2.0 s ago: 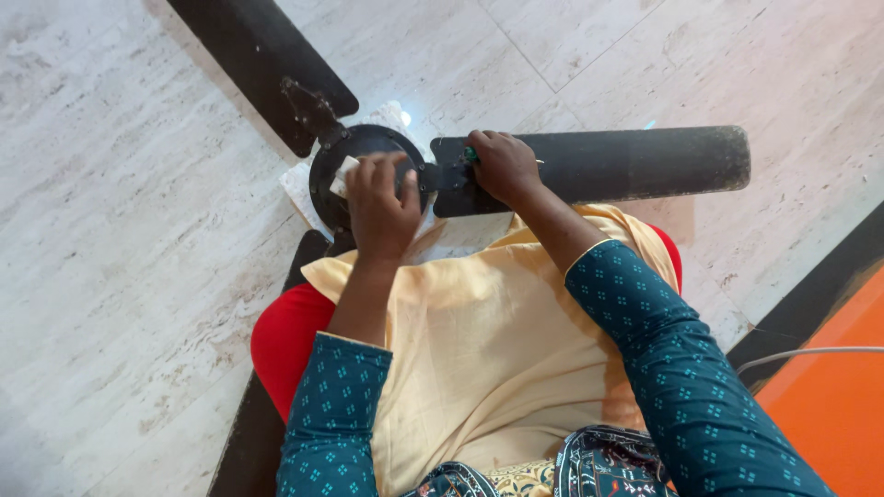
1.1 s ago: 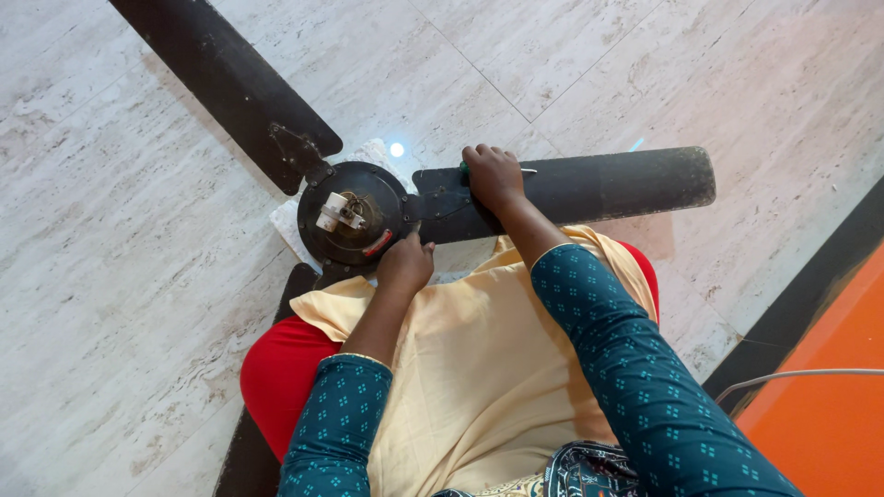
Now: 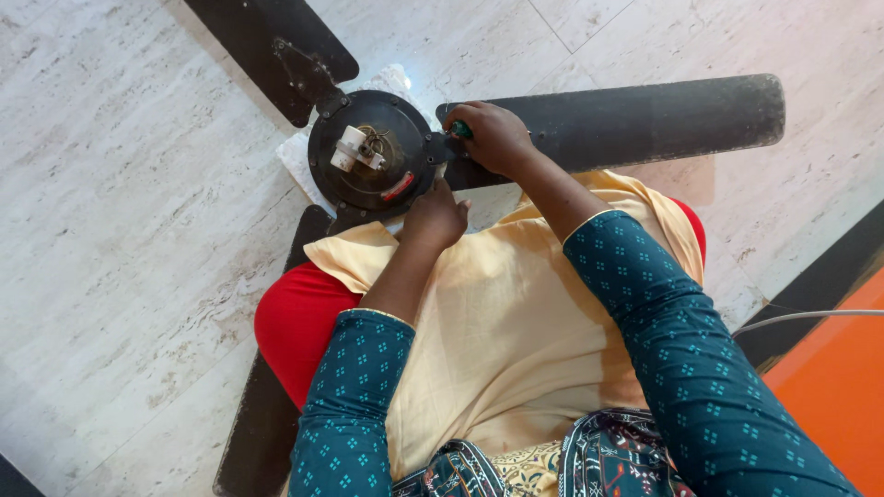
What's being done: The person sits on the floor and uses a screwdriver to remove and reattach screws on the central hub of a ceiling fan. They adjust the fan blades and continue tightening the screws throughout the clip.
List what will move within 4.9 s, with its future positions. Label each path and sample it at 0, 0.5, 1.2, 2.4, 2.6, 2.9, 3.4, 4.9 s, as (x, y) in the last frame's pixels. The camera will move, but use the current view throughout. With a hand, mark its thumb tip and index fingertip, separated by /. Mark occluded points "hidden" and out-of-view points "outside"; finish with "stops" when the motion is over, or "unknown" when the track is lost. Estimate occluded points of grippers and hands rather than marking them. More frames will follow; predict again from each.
green-handled screwdriver: (481, 133) (464, 154) (460, 155) (513, 102) (515, 107) (514, 109) (513, 105) (465, 142)
black fan blade: (612, 126) (604, 130) (603, 102) (607, 107) (608, 113) (607, 122) (606, 116) (621, 118)
left hand: (467, 203)/(440, 189) (471, 211)/(434, 183) (473, 213)/(447, 192) (459, 185)/(460, 183) (459, 186)/(458, 184) (465, 188)/(455, 183) stops
right hand: (461, 138)/(449, 126) (449, 166)/(432, 155) (444, 179)/(435, 165) (495, 94)/(490, 82) (497, 98)/(491, 82) (497, 101)/(492, 83) (496, 98)/(490, 82) (443, 152)/(441, 141)

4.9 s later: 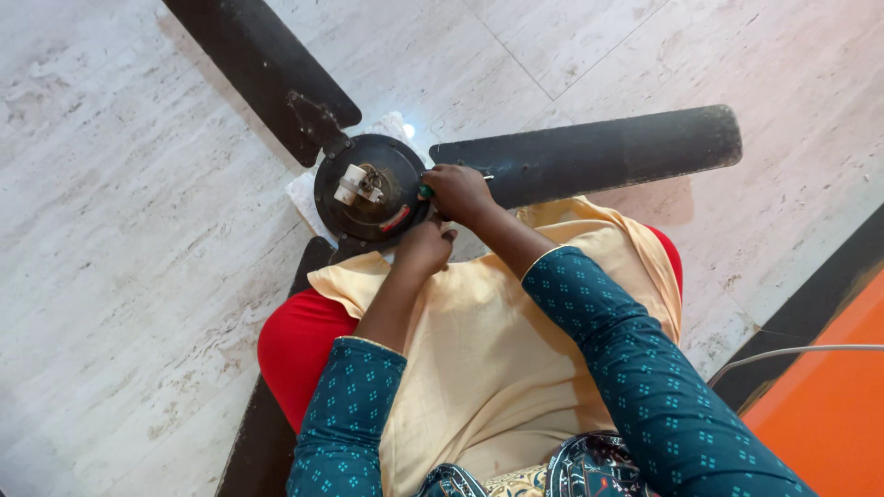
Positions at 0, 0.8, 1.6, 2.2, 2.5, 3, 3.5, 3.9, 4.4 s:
black fan blade: (587, 157) (590, 154) (586, 149) (589, 143) stops
left hand: (451, 231)/(444, 220) (415, 189)/(410, 166) (383, 162)/(348, 129) (381, 160)/(357, 131) stops

